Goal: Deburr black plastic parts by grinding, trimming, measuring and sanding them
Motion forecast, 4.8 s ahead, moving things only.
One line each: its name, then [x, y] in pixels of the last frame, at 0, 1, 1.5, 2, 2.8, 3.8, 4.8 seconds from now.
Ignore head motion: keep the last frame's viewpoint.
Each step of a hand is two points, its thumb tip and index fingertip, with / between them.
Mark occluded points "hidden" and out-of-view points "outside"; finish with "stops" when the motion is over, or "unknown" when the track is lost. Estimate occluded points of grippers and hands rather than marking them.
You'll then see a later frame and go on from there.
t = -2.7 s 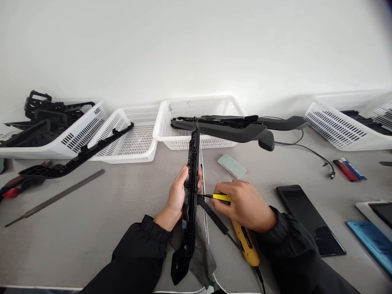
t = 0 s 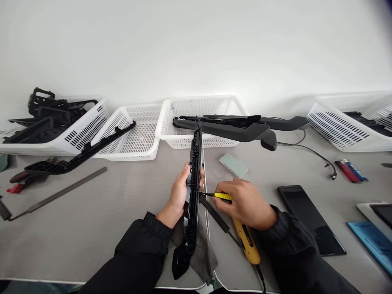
long black plastic trim part: [194, 197] [194, 197] [193, 197] [195, 190] [201, 168] [201, 163] [203, 163]
yellow utility knife: [222, 196] [222, 196] [222, 199] [223, 192] [230, 181] [225, 190] [226, 188]
left hand: [193, 163]/[201, 171] [193, 163]/[201, 171] [192, 162]/[201, 172] [195, 164]/[197, 173] [207, 172]/[204, 167] [199, 168]/[203, 176] [198, 165]/[204, 183]
right hand: [215, 197]/[222, 202] [215, 196]/[222, 202] [216, 201]/[223, 205] [215, 194]/[222, 199] [221, 178]/[227, 186] [216, 190]/[224, 197] [218, 190]/[223, 195]

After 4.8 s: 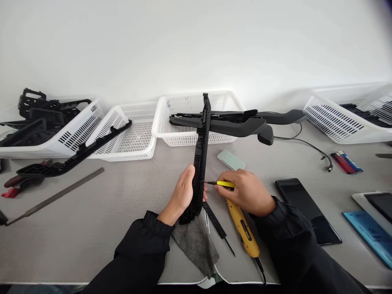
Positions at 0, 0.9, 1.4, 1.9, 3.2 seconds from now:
yellow utility knife: [224, 184] [221, 188] [220, 191] [224, 184] [227, 182]

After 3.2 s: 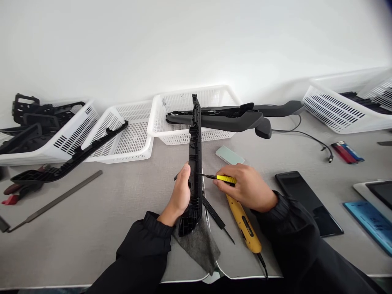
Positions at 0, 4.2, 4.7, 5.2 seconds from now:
yellow utility knife: [225, 179] [221, 191] [213, 200] [213, 202]
right hand: [215, 180]/[217, 184] [212, 196]/[220, 201] [208, 203]/[216, 207] [209, 207]/[213, 208]

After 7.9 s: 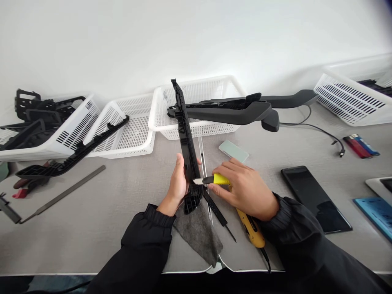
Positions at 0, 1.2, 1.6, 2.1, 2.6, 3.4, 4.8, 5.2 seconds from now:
long black plastic trim part: [187, 145] [185, 137] stops
yellow utility knife: [220, 180] [223, 188] [221, 189] [221, 192] [222, 187] [220, 190] [222, 184] [221, 189]
left hand: [181, 150]/[201, 164] [195, 157]/[193, 169] stops
right hand: [209, 183]/[215, 180] [208, 188]/[226, 195] [208, 189]/[226, 194] [207, 193]/[226, 197] [207, 190]/[224, 196] stops

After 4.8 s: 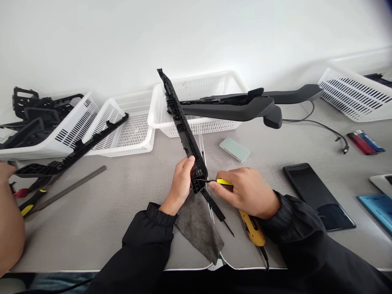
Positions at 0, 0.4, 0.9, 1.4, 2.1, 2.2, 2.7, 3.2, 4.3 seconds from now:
long black plastic trim part: [185, 131] [185, 132] [185, 132] [184, 132] [185, 134] [187, 137] [187, 139] [200, 153] [203, 170]
yellow utility knife: [224, 182] [223, 187] [225, 182] [226, 178] [230, 171] [229, 173] [235, 168] [232, 171] [231, 169]
left hand: [195, 155]/[194, 167] [195, 155]/[193, 167] [195, 155]/[192, 168] [195, 155]/[193, 168] [199, 156]/[192, 170] [201, 158]/[192, 172] [201, 164]/[196, 172] [209, 171]/[210, 156] [200, 156]/[196, 171]
right hand: [208, 185]/[227, 192] [207, 188]/[226, 194] [208, 185]/[227, 192] [211, 177]/[230, 185] [215, 171]/[233, 181] [215, 171]/[233, 182] [219, 167]/[236, 178] [217, 167]/[234, 179] [216, 168]/[229, 178]

